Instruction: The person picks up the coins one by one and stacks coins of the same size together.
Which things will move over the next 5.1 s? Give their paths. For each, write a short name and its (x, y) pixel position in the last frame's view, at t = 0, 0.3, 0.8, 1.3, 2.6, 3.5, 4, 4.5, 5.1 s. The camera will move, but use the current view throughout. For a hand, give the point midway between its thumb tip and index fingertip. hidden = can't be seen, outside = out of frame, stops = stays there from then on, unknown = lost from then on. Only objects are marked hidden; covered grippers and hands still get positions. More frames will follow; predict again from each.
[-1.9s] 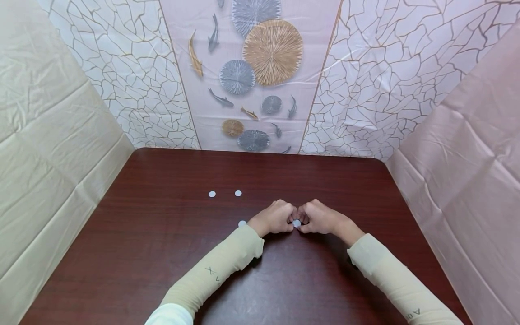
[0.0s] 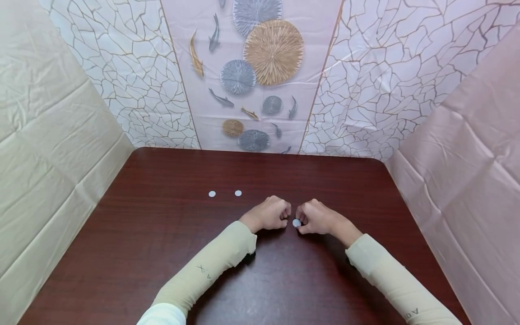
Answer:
small silver coin: (212, 194) (212, 194) (212, 194) (212, 194) (212, 194) (213, 194) (213, 195) (210, 197) (204, 201)
left hand: (292, 217) (276, 207) (240, 195) (220, 193) (218, 195) (217, 196) (215, 196) (213, 198) (207, 201)

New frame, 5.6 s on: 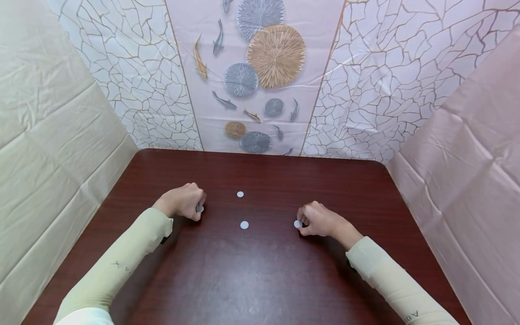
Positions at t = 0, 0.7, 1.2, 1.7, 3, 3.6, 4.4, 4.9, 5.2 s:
small silver coin: (200, 209) (191, 221) stops
left hand: (203, 209) (193, 221) stops
right hand: (304, 224) (304, 225) (304, 225) (304, 225) (289, 210) (267, 204) (247, 193) stops

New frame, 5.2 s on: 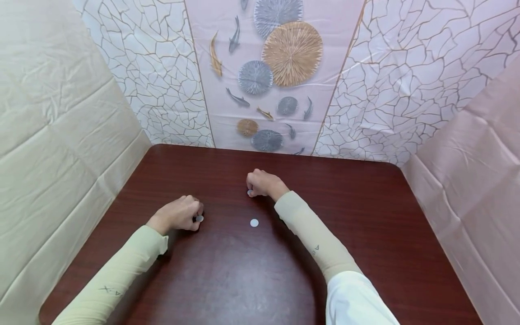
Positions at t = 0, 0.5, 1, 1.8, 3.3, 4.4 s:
small silver coin: (250, 193) hidden hidden (241, 195) (203, 215) (199, 217)
right hand: (258, 193) (257, 192) (256, 194) (250, 197) (209, 217) (206, 217)

